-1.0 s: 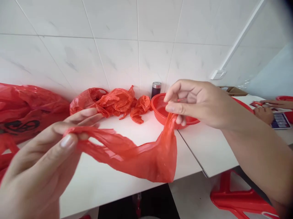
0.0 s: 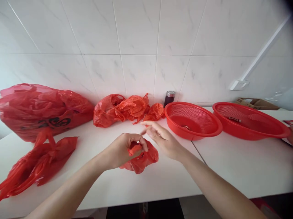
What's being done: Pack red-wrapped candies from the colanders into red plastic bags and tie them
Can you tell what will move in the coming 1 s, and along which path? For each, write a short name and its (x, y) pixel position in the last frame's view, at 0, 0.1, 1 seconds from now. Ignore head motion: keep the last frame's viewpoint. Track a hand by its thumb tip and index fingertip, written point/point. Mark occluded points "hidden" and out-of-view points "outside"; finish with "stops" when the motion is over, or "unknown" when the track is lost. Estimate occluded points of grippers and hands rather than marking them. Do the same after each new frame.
small red plastic bag with candies: (141, 158) (144, 156) (133, 164)
left hand: (139, 151)/(145, 154) (132, 149)/(140, 149) (117, 154)/(116, 166)
right hand: (150, 132)/(142, 127) (145, 133)/(139, 128) (159, 147)/(157, 150)

